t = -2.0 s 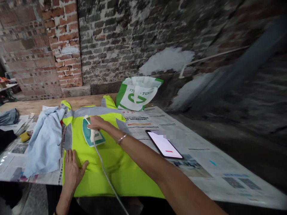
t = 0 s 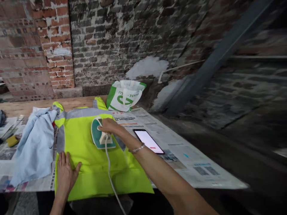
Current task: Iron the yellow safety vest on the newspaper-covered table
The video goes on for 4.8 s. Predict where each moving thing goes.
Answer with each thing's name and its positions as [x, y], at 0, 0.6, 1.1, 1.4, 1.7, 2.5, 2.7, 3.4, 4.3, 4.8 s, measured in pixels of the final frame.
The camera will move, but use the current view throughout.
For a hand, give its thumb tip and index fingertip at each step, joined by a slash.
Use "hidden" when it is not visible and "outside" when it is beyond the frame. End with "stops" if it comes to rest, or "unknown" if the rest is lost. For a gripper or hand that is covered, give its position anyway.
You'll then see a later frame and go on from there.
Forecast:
teal and white steam iron: [102, 134] [94, 131] [92, 132] [97, 149] [96, 148] [92, 129] [95, 140] [91, 132] [98, 142] [89, 135]
left hand: [79, 162]/[67, 153] [78, 162]/[68, 153] [78, 162]/[67, 153] [78, 162]/[67, 152] [78, 162]/[67, 153] [79, 163]/[68, 153] [79, 163]/[68, 153] [79, 165]/[68, 153] [78, 168]/[68, 155] [79, 165]/[68, 152]
right hand: [99, 128]/[102, 128] [97, 125]/[96, 124] [98, 124]/[94, 123] [100, 141]/[98, 139] [90, 147]/[95, 141] [86, 128]/[91, 123] [90, 140]/[94, 134] [83, 130]/[90, 126] [92, 142]/[96, 138] [82, 132]/[88, 128]

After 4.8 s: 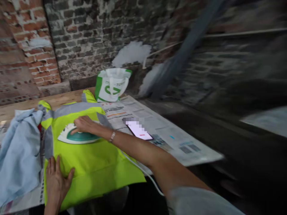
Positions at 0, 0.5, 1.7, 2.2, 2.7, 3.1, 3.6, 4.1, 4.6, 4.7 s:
teal and white steam iron: [78, 134] [77, 114] [75, 130] [85, 144] [85, 136] [86, 119] [92, 151] [85, 115] [89, 128] [90, 138]
right hand: [70, 133]/[77, 127] [70, 112]/[75, 107] [66, 128]/[71, 122] [76, 145]/[82, 137] [75, 130]/[82, 125] [79, 114]/[83, 109] [87, 150]/[88, 140] [79, 115]/[82, 108] [83, 129]/[86, 123] [85, 139]/[87, 131]

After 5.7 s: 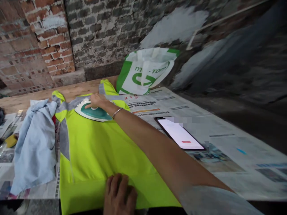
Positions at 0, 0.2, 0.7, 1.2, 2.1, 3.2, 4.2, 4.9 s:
teal and white steam iron: [94, 110] [94, 121] [106, 155] [98, 113] [114, 156] [105, 132] [96, 111] [109, 154]
left hand: outside/[135, 190] [109, 187]/[107, 169] [88, 171]/[71, 155] [88, 174]/[78, 155] [89, 173]/[75, 154] [94, 176]/[74, 153] [93, 178]/[76, 154] [89, 175]/[73, 154]
right hand: [85, 109]/[91, 102] [87, 122]/[91, 114] [99, 157]/[102, 144] [90, 113]/[95, 105] [108, 154]/[110, 144] [97, 134]/[101, 126] [87, 108]/[94, 102] [102, 154]/[104, 145]

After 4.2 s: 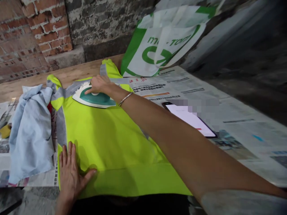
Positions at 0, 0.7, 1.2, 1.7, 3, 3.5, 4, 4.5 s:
teal and white steam iron: [95, 97] [108, 144] [102, 113] [100, 90] [98, 95] [101, 109] [110, 146] [97, 97]
left hand: [91, 166]/[73, 144] [87, 163]/[70, 145] [87, 162]/[71, 144] unknown
right hand: [84, 94]/[91, 86] [100, 144]/[103, 134] [94, 113]/[99, 104] [93, 90]/[98, 81] [86, 90]/[94, 83] [93, 110]/[99, 103] [102, 146]/[107, 134] [86, 95]/[94, 88]

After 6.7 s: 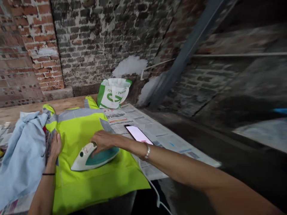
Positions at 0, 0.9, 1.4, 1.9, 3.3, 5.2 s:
teal and white steam iron: [95, 156] [87, 115] [94, 141] [89, 126] [90, 151] [82, 125]
right hand: [92, 156]/[93, 148] [80, 113]/[86, 108] [86, 139]/[91, 133] [80, 121]/[87, 116] [83, 149]/[87, 142] [73, 122]/[79, 117]

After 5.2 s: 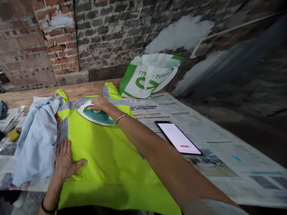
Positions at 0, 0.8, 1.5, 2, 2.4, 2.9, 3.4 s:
teal and white steam iron: [96, 114] [111, 146] [109, 141] [110, 141] [109, 111] [109, 144] [104, 116]
left hand: [83, 160]/[69, 141] [80, 165]/[68, 141] [79, 163]/[68, 140] [80, 164]/[68, 140] [82, 168]/[70, 141] stops
right hand: [86, 110]/[93, 105] [100, 142]/[108, 134] [101, 142]/[108, 134] [100, 139]/[108, 132] [100, 107]/[109, 102] [103, 144]/[108, 137] [94, 111]/[102, 106]

